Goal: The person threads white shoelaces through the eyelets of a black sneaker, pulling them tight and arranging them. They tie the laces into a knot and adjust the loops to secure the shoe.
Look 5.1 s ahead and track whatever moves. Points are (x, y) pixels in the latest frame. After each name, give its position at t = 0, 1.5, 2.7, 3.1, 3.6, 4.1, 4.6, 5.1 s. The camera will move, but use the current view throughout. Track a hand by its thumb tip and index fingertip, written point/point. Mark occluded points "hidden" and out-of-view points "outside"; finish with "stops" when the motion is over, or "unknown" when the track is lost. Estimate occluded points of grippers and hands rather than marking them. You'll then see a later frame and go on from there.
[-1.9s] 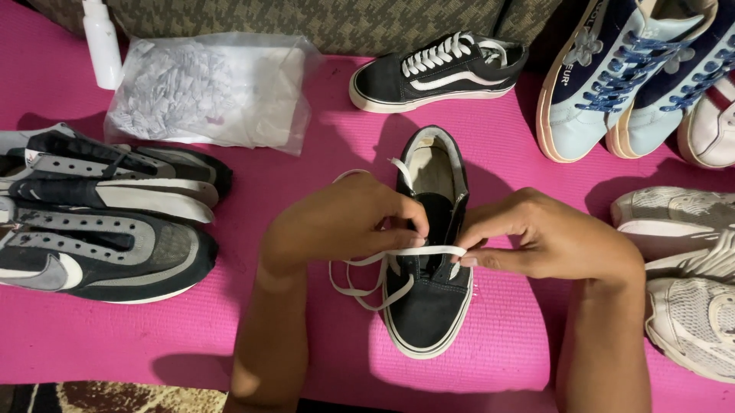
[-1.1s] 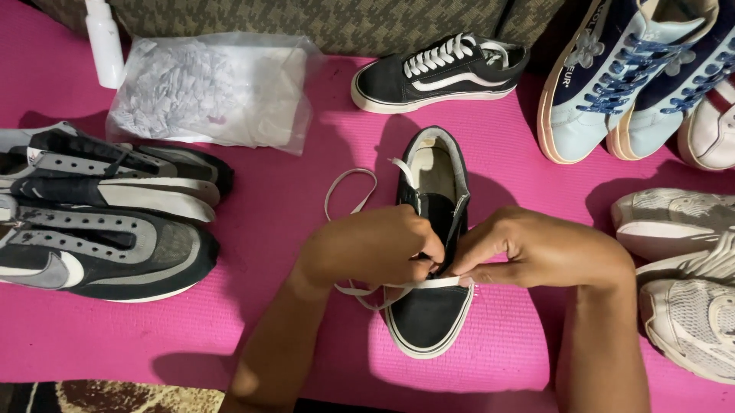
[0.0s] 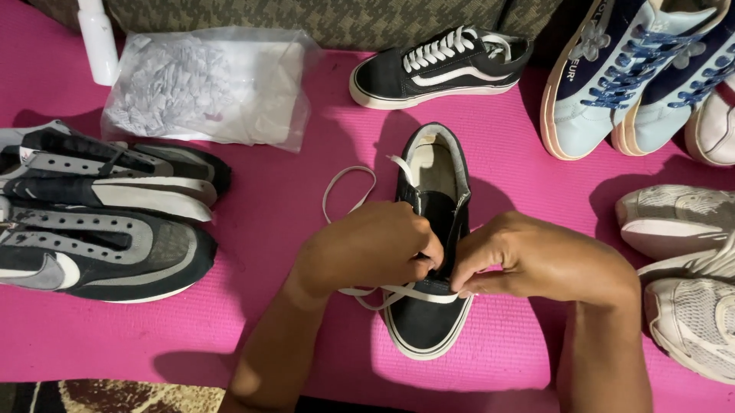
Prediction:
white shoelace: (407, 291) (406, 310) (410, 312) (410, 291) (411, 284) (414, 291) (392, 269) (404, 262)
left hand: (413, 262)/(417, 277) (416, 278)/(429, 279) (414, 277)/(406, 278) (421, 276)/(408, 257) (421, 259)/(413, 266) (438, 248)/(432, 255) (448, 207)/(452, 205) (441, 144)/(469, 107)
right hand: (473, 298)/(454, 297) (480, 308)/(463, 306) (462, 281)/(460, 291) (467, 278)/(441, 269) (461, 270)/(448, 258) (474, 284)/(486, 273) (454, 230)/(473, 213) (461, 216)/(485, 199)

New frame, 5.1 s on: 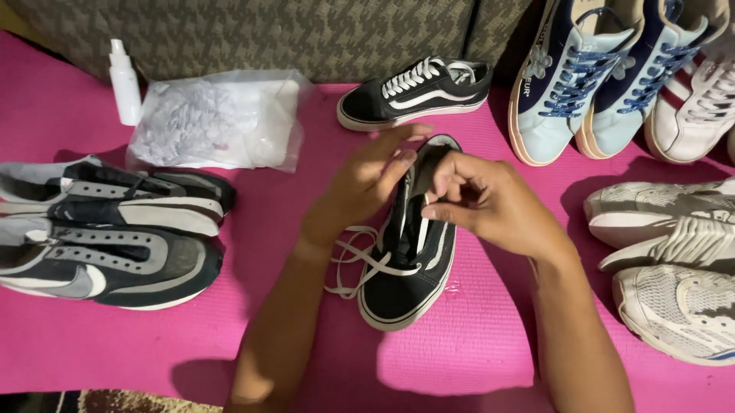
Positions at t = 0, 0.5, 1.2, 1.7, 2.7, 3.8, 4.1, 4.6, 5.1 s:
white shoelace: (382, 262) (383, 244) (378, 247) (369, 246) (389, 242) (386, 240) (387, 241) (383, 242) (381, 243)
left hand: (407, 160)/(426, 128) (412, 162)/(440, 139) (374, 149)/(396, 143) (371, 177)/(373, 177) (407, 166)/(405, 141) (424, 178)/(422, 155) (423, 172)/(428, 155) (422, 162)/(421, 148) (418, 154)/(420, 136)
right hand: (430, 219)/(445, 202) (485, 138)/(499, 123) (451, 163)/(434, 143) (454, 203)/(452, 186) (450, 183)/(458, 174) (434, 170)/(432, 161) (431, 168)/(440, 153) (422, 179)/(411, 177) (421, 188)/(418, 193)

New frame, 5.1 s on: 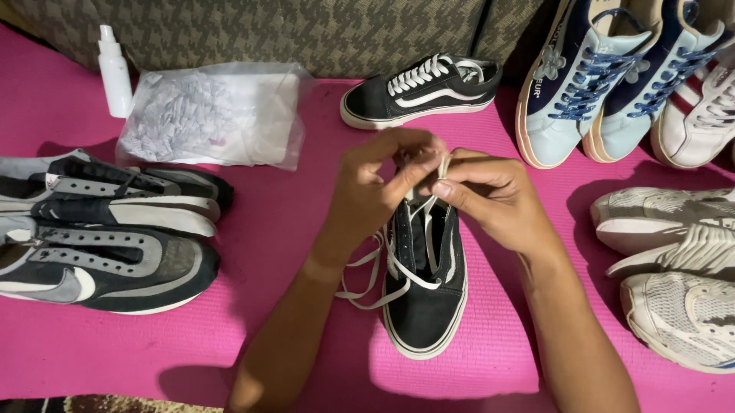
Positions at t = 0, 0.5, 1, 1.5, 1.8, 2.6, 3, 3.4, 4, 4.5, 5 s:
black sneaker with white stripe: (424, 251) (425, 248) (431, 289) (426, 291) (426, 291) (426, 291) (435, 289) (430, 292) stops
white shoelace: (400, 252) (425, 263) (457, 246) (489, 205) (451, 191) (422, 256) (438, 261) (485, 228) (539, 239) (443, 226) (421, 222)
left hand: (437, 157)/(439, 138) (418, 169)/(428, 134) (428, 207)/(466, 181) (487, 240)/(503, 138) (450, 203)/(484, 159) (416, 158)/(437, 145) (449, 214)/(476, 191) (457, 196)/(480, 180) (483, 303)/(506, 268) (449, 255)/(452, 250) (429, 256)/(431, 237)
right hand: (436, 191)/(432, 196) (488, 143)/(477, 146) (626, 76)/(616, 77) (606, 139)/(575, 134) (586, 122)/(567, 131) (463, 260)/(463, 277) (464, 224)/(445, 228) (594, 99)/(573, 119) (702, 163)/(671, 120) (457, 210)/(448, 215) (452, 225)/(447, 240)

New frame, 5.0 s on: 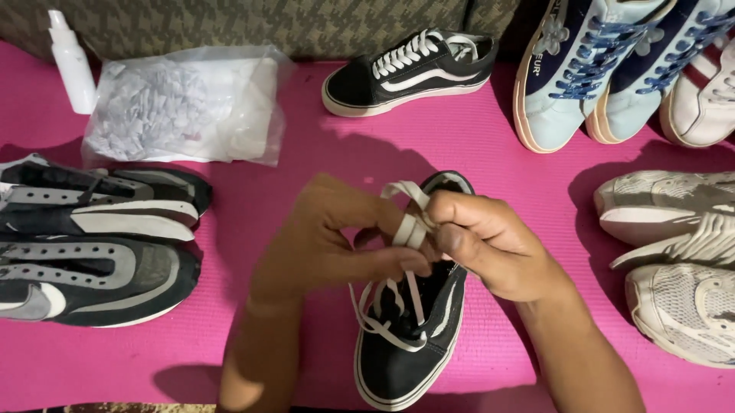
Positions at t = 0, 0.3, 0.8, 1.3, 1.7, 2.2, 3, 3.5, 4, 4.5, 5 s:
black sneaker with white stripe: (418, 296) (418, 296) (418, 296) (416, 285) (416, 288) (417, 291) (409, 295) (409, 295) (420, 264) (433, 243) (439, 231)
white shoelace: (410, 235) (414, 247) (428, 272) (404, 269) (406, 265) (491, 198) (572, 182) (430, 227) (442, 211) (441, 170) (453, 162)
left hand: (420, 274)/(421, 253) (414, 261)/(423, 238) (432, 252)/(432, 241) (468, 197)/(481, 175) (443, 192)/(481, 175) (422, 162)/(482, 180) (489, 284)/(497, 253) (436, 233)/(437, 234) (438, 198)/(436, 189) (422, 137)/(443, 129) (443, 166)/(436, 146)
right hand: (446, 234)/(442, 248) (497, 284)/(491, 303) (485, 381)/(482, 375) (429, 311)/(432, 312) (428, 276)/(432, 286) (547, 99)/(536, 113) (729, 151)/(684, 189) (501, 194)/(459, 194) (430, 233)/(451, 217) (435, 164)/(453, 165) (445, 160)/(471, 160)

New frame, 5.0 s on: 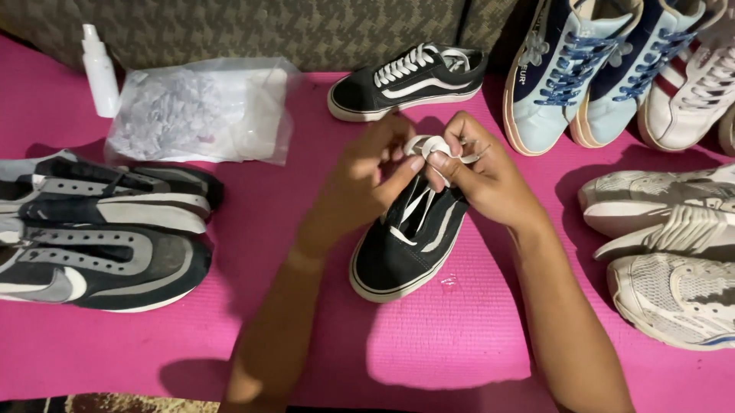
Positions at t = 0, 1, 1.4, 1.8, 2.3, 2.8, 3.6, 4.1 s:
black sneaker with white stripe: (420, 218) (406, 222) (412, 226) (412, 223) (412, 223) (412, 223) (423, 216) (424, 213)
white shoelace: (432, 158) (426, 159) (413, 169) (415, 191) (411, 189) (418, 183) (434, 149) (437, 150)
left hand: (423, 161)/(417, 144) (395, 250)/(389, 243) (402, 257)/(400, 255) (390, 263)/(391, 263) (402, 272)/(402, 267) (400, 154)/(404, 143) (421, 142)/(434, 150) (411, 138)/(418, 131)
right hand: (426, 157)/(448, 156) (423, 157)/(444, 158) (400, 172)/(424, 170) (409, 205)/(431, 196) (402, 202)/(424, 192) (410, 198)/(432, 190) (425, 133)/(448, 138) (431, 135)/(454, 139)

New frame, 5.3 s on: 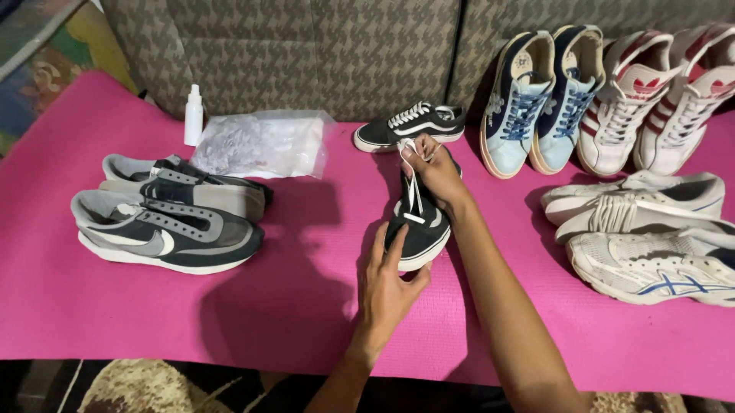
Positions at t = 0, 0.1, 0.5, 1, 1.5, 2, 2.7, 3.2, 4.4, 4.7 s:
white shoelace: (410, 161) (409, 160) (412, 158) (407, 166) (422, 160) (426, 156) (417, 151) (421, 155) (317, 251) (307, 267)
left hand: (426, 265)/(405, 229) (424, 264)/(405, 228) (432, 265)/(388, 207) (442, 277)/(395, 231) (440, 276)/(429, 230) (441, 276)/(432, 233) (438, 266)/(415, 226) (437, 264)/(426, 224) (443, 257)/(429, 223) (437, 258)/(424, 225)
right hand: (404, 150)/(418, 156) (404, 148)/(418, 154) (409, 154)/(415, 154) (402, 166)/(414, 167) (417, 162)/(434, 162) (421, 159)/(436, 159) (417, 151)/(428, 158) (416, 158)/(434, 162) (278, 286)/(274, 281) (248, 339)/(219, 330)

